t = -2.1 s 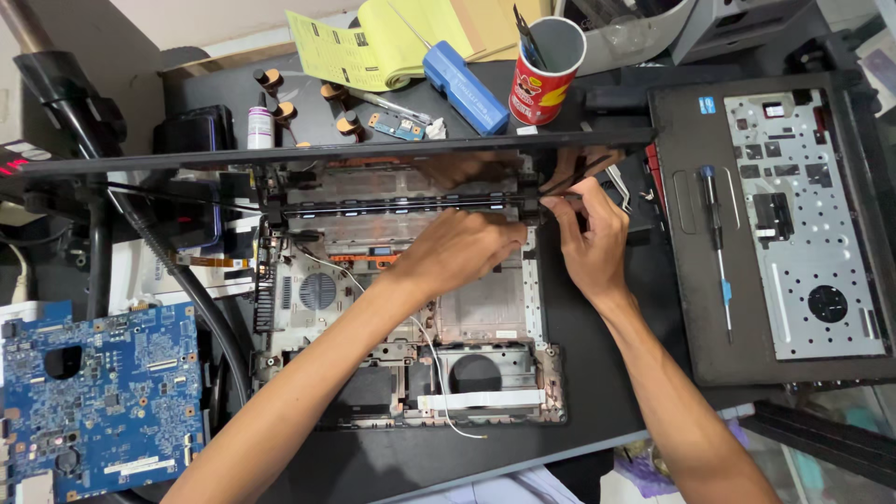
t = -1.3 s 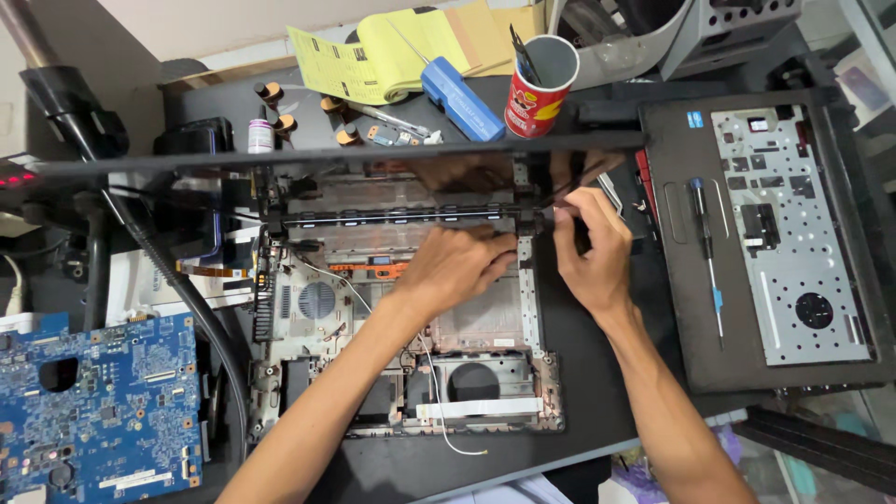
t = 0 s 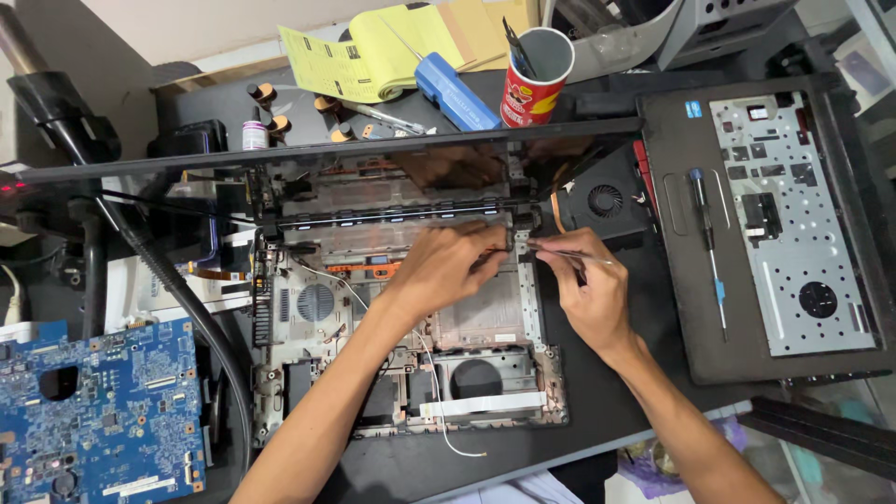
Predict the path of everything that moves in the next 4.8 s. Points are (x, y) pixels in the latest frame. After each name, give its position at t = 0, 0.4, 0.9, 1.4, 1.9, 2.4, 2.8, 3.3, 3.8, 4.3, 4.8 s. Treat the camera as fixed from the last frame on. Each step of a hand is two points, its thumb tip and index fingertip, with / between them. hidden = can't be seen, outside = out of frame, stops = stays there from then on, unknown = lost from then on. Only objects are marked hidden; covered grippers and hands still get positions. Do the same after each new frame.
metal tweezers: (574, 255) (573, 258) (555, 276) (563, 262) (573, 252) (571, 260) (560, 279) (574, 265) (578, 262) (573, 261) (588, 235)
thin black antenna wire: (510, 249) (505, 250) (505, 250) (500, 249) (499, 248) (494, 249) stops
left hand: (500, 258)/(504, 241) (501, 259)/(505, 241) (500, 259)/(503, 242) (500, 257)/(499, 244) (501, 256)/(506, 242) (498, 256)/(497, 245) (496, 261)/(494, 251) (499, 255)/(492, 250) (498, 239)/(493, 232) (502, 254)/(492, 244) (496, 249)/(490, 237)
right hand: (547, 251)/(548, 242) (546, 252)/(548, 246) (538, 265)/(534, 255) (545, 254)/(543, 249) (548, 250)/(547, 245) (546, 254)/(547, 248) (541, 267)/(536, 262) (552, 256)/(548, 253) (547, 255)/(551, 251) (545, 255)/(549, 252) (550, 236)/(569, 229)

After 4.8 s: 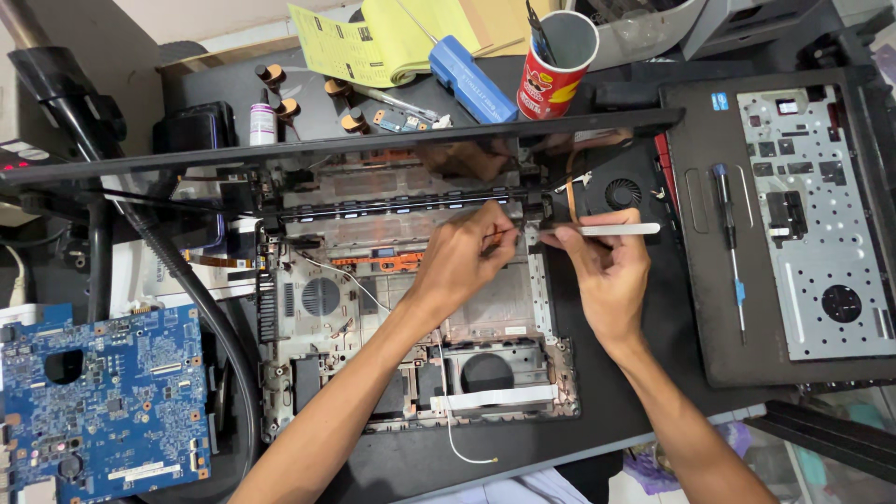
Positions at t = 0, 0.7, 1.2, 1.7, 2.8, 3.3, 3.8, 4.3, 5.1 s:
metal tweezers: (605, 230) (610, 228) (606, 233) (590, 240) (590, 250) (580, 255) (576, 259) (575, 251) (569, 268)
right hand: (564, 230)/(585, 224) (568, 229)/(592, 223) (567, 230)/(589, 227) (557, 236)/(570, 238) (554, 243)/(571, 239) (544, 249)/(563, 245) (548, 249)/(559, 249) (549, 245)/(561, 241) (544, 253)/(556, 253)

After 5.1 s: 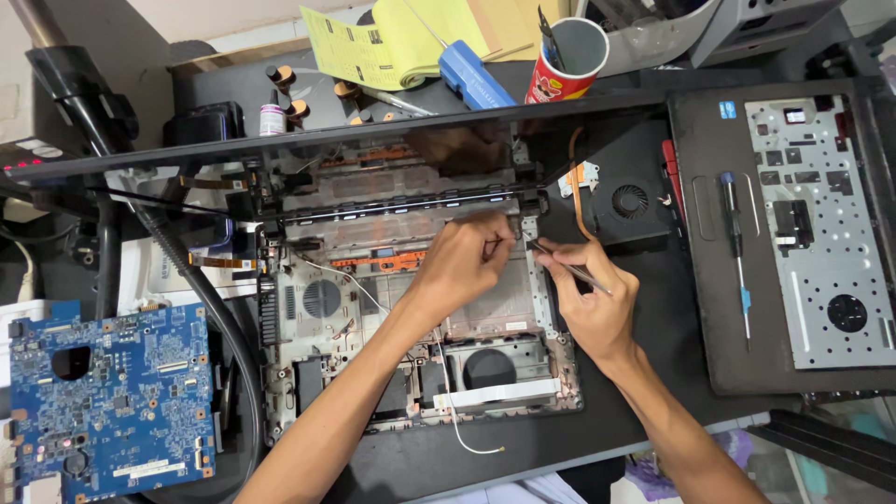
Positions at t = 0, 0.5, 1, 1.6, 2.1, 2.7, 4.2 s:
metal tweezers: (574, 270) (573, 266) (565, 273) (571, 262) (569, 268) (578, 255) (565, 291)
right hand: (549, 255)/(561, 255) (551, 252)/(560, 252) (547, 258)/(548, 254) (548, 251)/(555, 248) (546, 253)/(554, 252) (549, 249)/(563, 253) (577, 241)/(613, 193)

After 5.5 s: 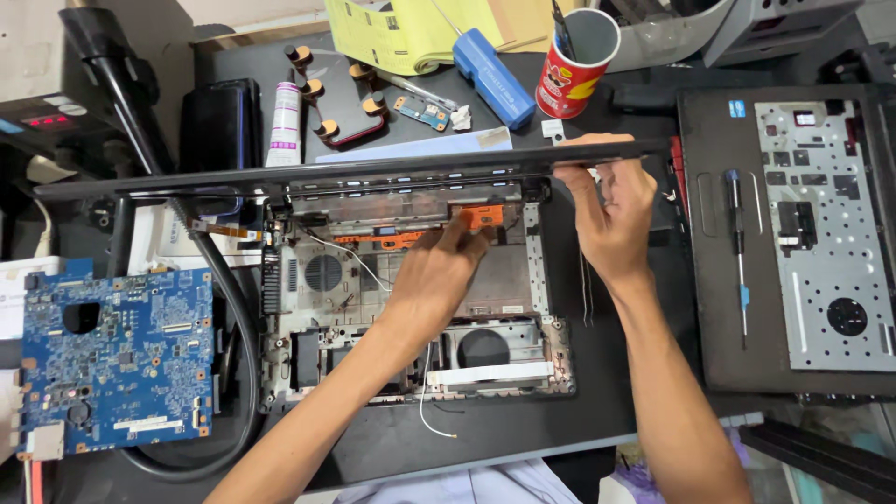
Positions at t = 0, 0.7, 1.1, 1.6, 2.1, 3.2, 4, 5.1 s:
thin black antenna wire: (496, 231) (451, 240) (438, 244) (429, 249) (428, 249) (436, 251) (431, 255) (428, 266)
left hand: (456, 265)/(483, 236) (425, 263)/(443, 238) (417, 272)/(431, 247) (407, 284)/(424, 256) (410, 271)/(422, 246) (428, 253)/(428, 247) (401, 300)/(418, 283) (422, 316)/(429, 310)
right hand: (563, 164)/(573, 150) (587, 212)/(655, 185) (487, 270)/(472, 244) (486, 278)/(458, 248) stops

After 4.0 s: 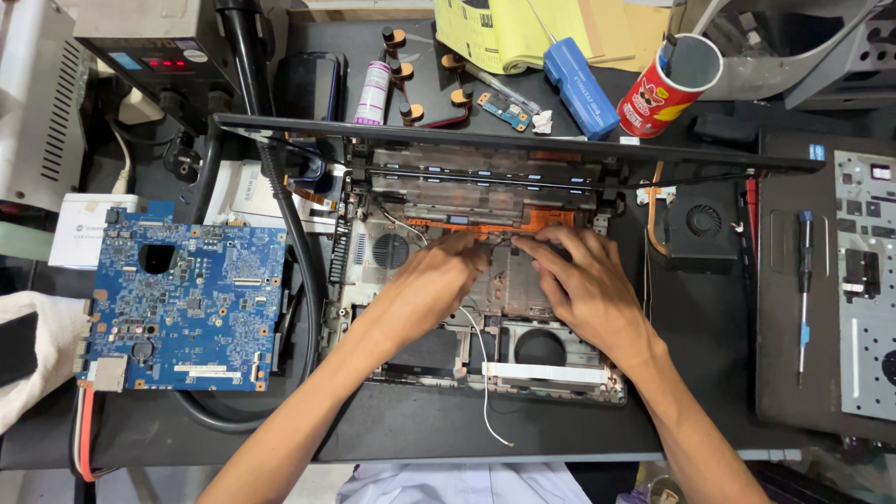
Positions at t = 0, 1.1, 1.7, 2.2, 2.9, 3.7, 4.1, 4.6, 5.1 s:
opened laptop chassis with screen: (476, 256) (476, 256) (476, 256) (476, 256) (476, 256) (474, 254) (488, 249) (501, 250) (509, 247)
thin black antenna wire: (501, 242) (496, 253) (494, 257) (489, 272) (480, 268) stops
left hand: (456, 283)/(475, 269) (473, 302)/(480, 298) (469, 311)/(471, 308) (461, 361)/(471, 348) (449, 366)/(488, 331) (326, 167)/(313, 123) (336, 181)/(338, 174) (331, 177)/(322, 141) (348, 189)/(335, 145)
right hand: (540, 274)/(520, 240) (539, 274)/(521, 241) (538, 274)/(520, 240) (536, 273)/(519, 241) (539, 269)/(522, 239) (412, 342)/(422, 280) (455, 372)/(461, 303) (482, 378)/(482, 313) (487, 377)/(490, 306)

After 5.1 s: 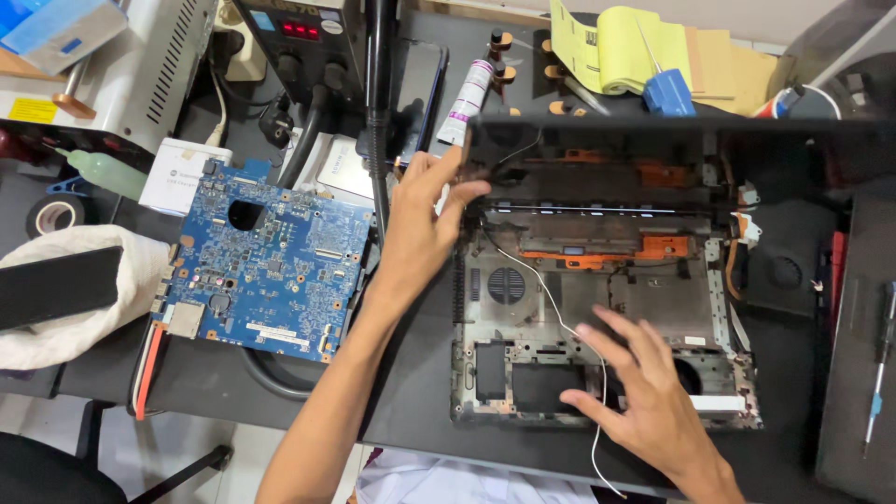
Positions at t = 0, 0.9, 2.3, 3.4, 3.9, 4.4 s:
metal tweezers: (738, 329) (738, 329) (738, 329) (758, 333) (775, 313) (632, 301)
thin white antenna wire: (566, 328) (585, 357) (629, 297) (620, 312) stops
left hand: (471, 188)/(473, 144) (475, 194)/(482, 164) (470, 200)/(471, 167) (468, 204)/(466, 196) (480, 226)/(448, 171) (500, 230)/(492, 212)
right hand: (567, 396)/(583, 326) (500, 239)/(504, 228) (495, 254)/(502, 239) (765, 342)/(774, 319) (788, 344)/(799, 322) (647, 295)/(629, 285)

